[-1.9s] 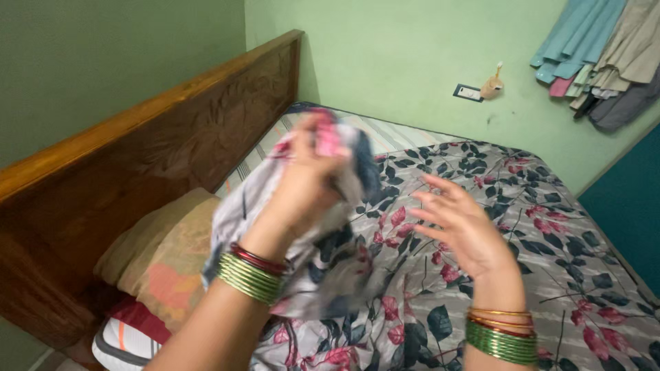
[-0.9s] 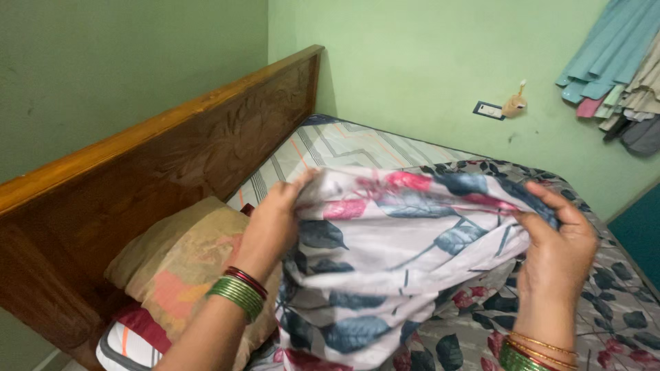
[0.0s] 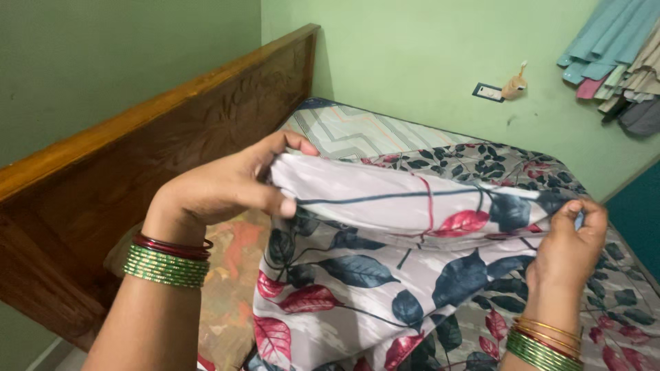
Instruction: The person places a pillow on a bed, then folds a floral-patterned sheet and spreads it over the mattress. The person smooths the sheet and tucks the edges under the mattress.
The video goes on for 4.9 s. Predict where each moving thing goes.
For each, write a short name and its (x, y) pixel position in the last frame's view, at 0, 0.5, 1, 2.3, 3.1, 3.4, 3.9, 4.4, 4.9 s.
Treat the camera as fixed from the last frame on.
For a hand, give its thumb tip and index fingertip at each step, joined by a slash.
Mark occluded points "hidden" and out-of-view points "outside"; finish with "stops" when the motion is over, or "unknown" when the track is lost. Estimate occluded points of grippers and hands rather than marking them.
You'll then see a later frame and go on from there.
floral pillowcase: (387, 258) (356, 222) (340, 248) (424, 208) (400, 181) (414, 189) (362, 204) (358, 234) (326, 291)
left hand: (289, 200)/(308, 155) (189, 87)/(185, 72) (348, 151)/(363, 164) (359, 270)/(356, 249) (251, 74)/(250, 66) (282, 80)/(274, 39) (259, 82)/(247, 67) (248, 117)/(256, 102) (283, 200)/(297, 224)
right hand: (566, 201)/(568, 203) (547, 191)/(553, 170) (407, 212)/(411, 170) (541, 153)/(573, 133) (539, 188)/(535, 173) (563, 178)/(545, 149) (504, 162)/(502, 144) (475, 187)/(458, 166) (433, 223)/(403, 231)

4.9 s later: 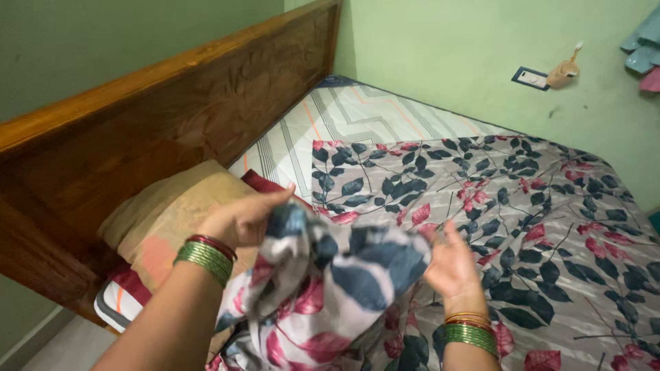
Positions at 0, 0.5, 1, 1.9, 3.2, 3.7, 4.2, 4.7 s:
floral pillowcase: (330, 283) (321, 269) (315, 239) (354, 232) (371, 255) (367, 235) (377, 245) (377, 256)
left hand: (290, 186)/(304, 212) (281, 159)/(293, 180) (244, 137)/(247, 145) (251, 174)/(264, 157) (340, 187)/(334, 191) (373, 211)/(398, 190) (345, 235)/(358, 199) (339, 229)/(332, 200)
right hand: (451, 221)/(418, 227) (423, 240)/(407, 245) (470, 239)/(473, 223) (513, 212)/(521, 196) (453, 201)/(454, 200) (400, 195)/(400, 175) (426, 199)/(422, 182) (449, 209)/(451, 195)

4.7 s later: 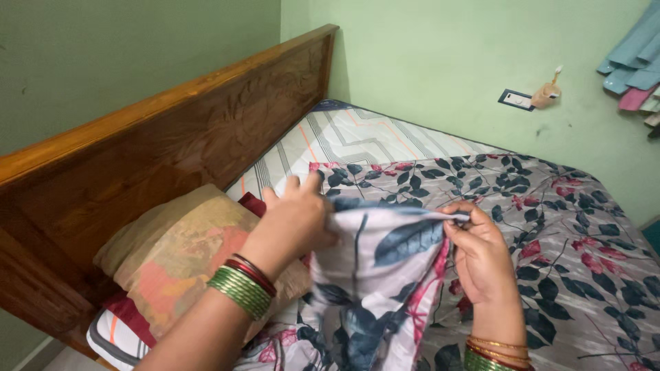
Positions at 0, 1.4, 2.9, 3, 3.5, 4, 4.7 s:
floral pillowcase: (376, 273) (432, 256) (333, 259) (337, 259) outside outside hidden
left hand: (338, 247)/(331, 219) (346, 284)/(353, 240) (326, 263)/(313, 173) (334, 275)/(327, 168) outside/(272, 306) unknown
right hand: (445, 227)/(445, 213) (496, 176)/(504, 175) (365, 258)/(354, 241) (370, 249)/(373, 217) (335, 339)/(308, 321) outside unknown

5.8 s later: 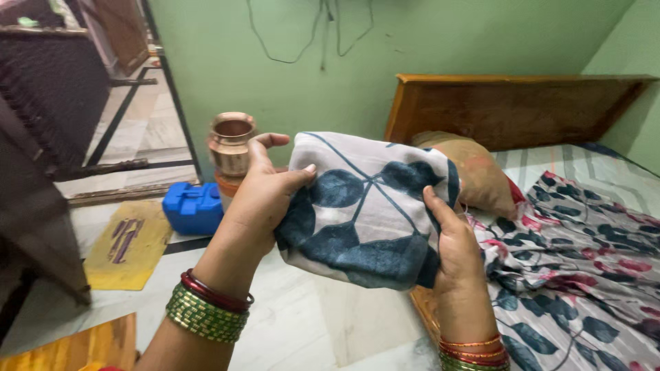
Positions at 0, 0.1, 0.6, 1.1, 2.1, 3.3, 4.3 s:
floral pillowcase: (366, 211) (325, 222) (132, 321) (40, 356) outside outside outside
left hand: (313, 171)/(285, 141) (285, 182)/(256, 148) (153, 277)/(170, 257) (59, 330)/(81, 299) outside outside (211, 257)/(202, 248)
right hand: (431, 189)/(418, 178) (405, 195)/(394, 185) (288, 267)/(292, 241) (195, 297)/(200, 274) outside/(180, 352) outside (264, 256)/(261, 252)

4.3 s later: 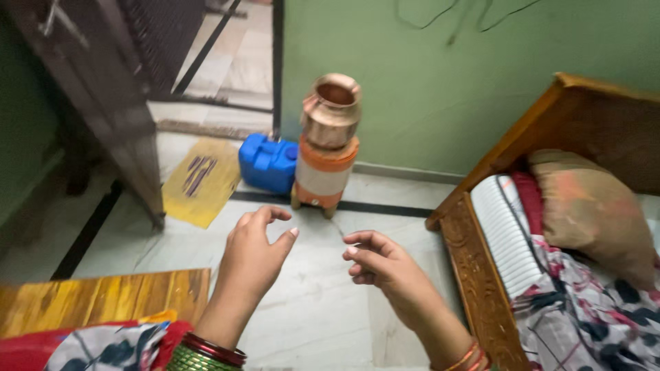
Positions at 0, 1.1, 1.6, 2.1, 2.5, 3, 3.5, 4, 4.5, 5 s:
large floral bedsheet: (593, 319) (593, 319) (593, 319) (593, 319) (593, 319) (593, 319) (593, 319) (593, 319) outside outside
left hand: (292, 231)/(283, 217) (563, 138)/(549, 124) (641, 119)/(631, 107) outside outside (646, 224)/(639, 217) (604, 238)/(595, 232) (604, 241)/(597, 236) (628, 233)/(640, 230) (642, 231)/(634, 223)
right hand: (354, 250)/(346, 241) (602, 196)/(587, 188) outside/(653, 169) outside outside (652, 245)/(644, 242) (590, 258)/(584, 253) (579, 267)/(575, 263) outside outside

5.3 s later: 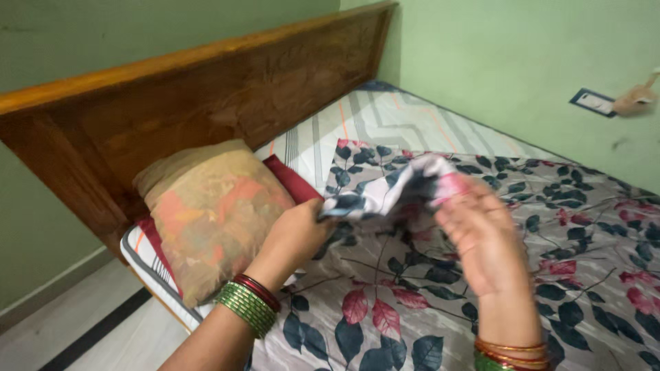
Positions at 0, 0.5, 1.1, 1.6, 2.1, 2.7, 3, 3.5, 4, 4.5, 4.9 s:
large floral bedsheet: (469, 268) (501, 290) (461, 293) (462, 288) (459, 294) (475, 298) (492, 296) (504, 300) (509, 305) (509, 301) (499, 297)
left hand: (334, 219)/(320, 217) (409, 240)/(415, 165) (358, 256)/(371, 182) (326, 243)/(326, 233) (371, 259)/(354, 252) (355, 248)/(352, 243) (383, 291)/(387, 256) (395, 259)/(387, 261) (411, 167)/(405, 169) (386, 128)/(366, 116) (396, 176)/(396, 126)
right hand: (459, 202)/(463, 180) (400, 233)/(420, 182) (423, 201)/(458, 164) (508, 204)/(524, 183) (348, 296)/(355, 266) (499, 213)/(500, 216) (610, 189)/(623, 187) (585, 213)/(606, 188) (404, 250)/(414, 227) (434, 240)/(424, 233) (540, 213)/(541, 203)

